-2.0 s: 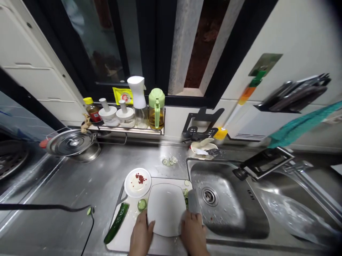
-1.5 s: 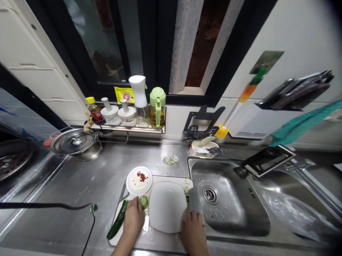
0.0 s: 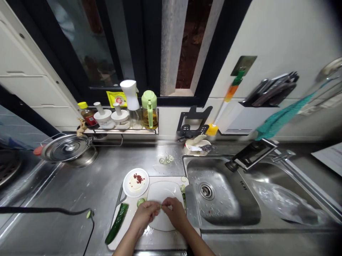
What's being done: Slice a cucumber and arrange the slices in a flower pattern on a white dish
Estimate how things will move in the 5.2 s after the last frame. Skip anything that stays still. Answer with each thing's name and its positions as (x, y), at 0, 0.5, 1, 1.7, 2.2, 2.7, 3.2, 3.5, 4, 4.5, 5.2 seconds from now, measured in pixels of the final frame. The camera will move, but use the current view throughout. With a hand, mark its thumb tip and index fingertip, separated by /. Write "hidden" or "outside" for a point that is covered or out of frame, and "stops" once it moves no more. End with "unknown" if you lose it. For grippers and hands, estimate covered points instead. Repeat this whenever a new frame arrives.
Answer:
thin cucumber slice: (161, 206) (161, 201) (165, 192) (163, 187) stops
thin cucumber slice: hidden hidden hidden hidden hidden hidden hidden hidden (153, 204) (162, 201) (165, 194)
left hand: (161, 203)/(159, 205) (163, 198)/(161, 200) (160, 189)/(162, 191) (161, 187)/(162, 184) (161, 187)/(163, 184) (145, 192)/(147, 190) (137, 204)/(138, 200) (137, 204)/(139, 205) (151, 203)/(150, 205) (161, 194)/(160, 204) (162, 196)/(162, 195)
right hand: (164, 205)/(162, 208) (167, 205)/(166, 208) (171, 194)/(170, 195) (169, 191)/(169, 193) (170, 190)/(168, 193) (174, 200)/(172, 203) (172, 214)/(169, 218) (171, 216)/(169, 220) (159, 203)/(156, 197) (166, 197)/(164, 201) (170, 194)/(169, 198)

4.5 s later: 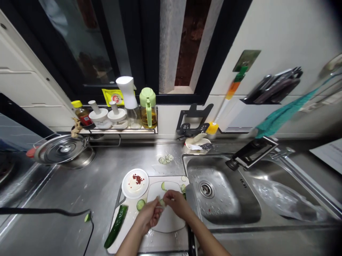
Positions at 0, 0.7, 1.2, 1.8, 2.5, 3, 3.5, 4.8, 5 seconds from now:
thin cucumber slice: (162, 202) (165, 194) (165, 191) stops
left hand: (161, 195)/(160, 205) (162, 197)/(162, 196) (159, 192)/(161, 193) (159, 192)/(161, 191) (159, 193)/(160, 189) (160, 192)/(160, 189) (142, 201)/(143, 198) (143, 207)/(143, 210) (153, 206)/(150, 209)
right hand: (166, 199)/(164, 202) (170, 195)/(169, 198) (169, 186)/(167, 188) (166, 184)/(166, 186) (172, 182)/(172, 183) (172, 188)/(170, 190) (174, 204)/(172, 209) (160, 213)/(155, 205) (157, 205)/(155, 204)

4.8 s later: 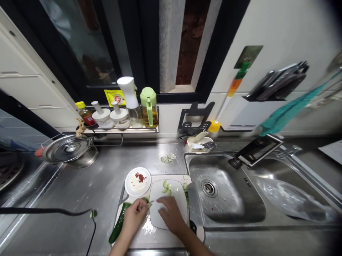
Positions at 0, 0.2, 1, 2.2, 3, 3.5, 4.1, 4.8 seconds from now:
thin cucumber slice: (150, 203) (155, 203) (173, 205) (180, 201) stops
left hand: (146, 205)/(146, 208) (155, 204)/(152, 207) (171, 203)/(169, 202) (172, 206)/(173, 202) (171, 205)/(173, 204) (161, 202)/(163, 201) (140, 204)/(142, 200) (157, 208)/(157, 209)
right hand: (162, 211)/(157, 203) (160, 203)/(157, 202) (179, 203)/(176, 206) (188, 196)/(187, 198) (189, 214)/(182, 204) (186, 214)/(180, 206) (181, 219)/(176, 214) (168, 209)/(163, 202)

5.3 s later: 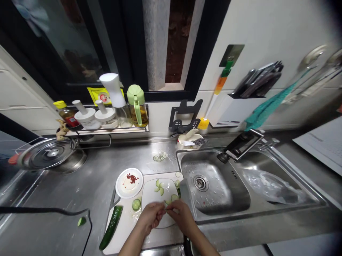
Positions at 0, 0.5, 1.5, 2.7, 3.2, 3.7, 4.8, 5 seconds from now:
thin cucumber slice: (166, 208) (172, 203) (172, 197) (172, 196) (170, 198) stops
left hand: (166, 201)/(163, 206) (168, 201)/(168, 202) (166, 196)/(168, 196) (167, 195)/(169, 194) (158, 193)/(160, 195) (132, 205)/(134, 200) (152, 205)/(152, 207) (152, 198)/(153, 206)
right hand: (168, 210)/(166, 211) (178, 208)/(177, 209) (177, 202)/(175, 204) (176, 201)/(174, 204) (179, 207)/(176, 210) (171, 219)/(169, 222) (158, 206)/(155, 206) (161, 206)/(159, 209)

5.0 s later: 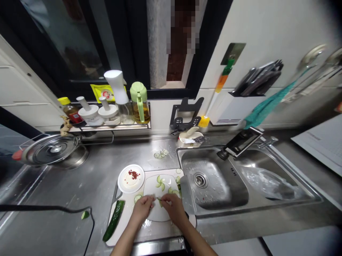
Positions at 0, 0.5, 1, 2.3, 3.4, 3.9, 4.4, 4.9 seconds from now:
thin cucumber slice: (159, 203) (159, 204) (147, 202) (151, 206) (163, 211) stops
left hand: (154, 193)/(154, 201) (157, 201)/(156, 202) (145, 200)/(147, 198) (150, 197)/(148, 204) (158, 203)/(160, 203) (157, 203)/(160, 202) (158, 203)/(160, 203) (142, 200)/(145, 195)
right hand: (163, 201)/(161, 203) (162, 201)/(161, 205) (154, 197)/(151, 201) (157, 205)/(156, 209) (167, 209)/(165, 213) (166, 216)/(163, 217) (168, 219)/(164, 219) (170, 219)/(166, 219)

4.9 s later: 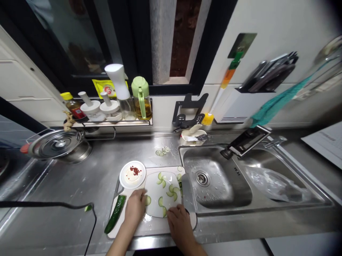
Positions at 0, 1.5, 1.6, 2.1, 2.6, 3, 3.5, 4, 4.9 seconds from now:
thin cucumber slice: hidden (156, 200) (157, 200) (159, 200) (159, 202) (161, 204) (161, 206) (161, 208) (157, 209)
left hand: (143, 196)/(146, 191) (155, 194)/(153, 201) (156, 192)/(154, 200) (158, 195)/(156, 193) (155, 200)/(153, 202) (155, 208)/(158, 208) (155, 208)/(158, 209) (155, 209)/(158, 207) (135, 196)/(138, 192)
right hand: (170, 215)/(166, 215) (160, 200)/(160, 202) (160, 200)/(160, 202) (162, 202)/(161, 205) (165, 201)/(165, 204) (166, 200)/(164, 202) (165, 198)/(165, 201) (166, 199)/(164, 201) (162, 204)/(161, 206)

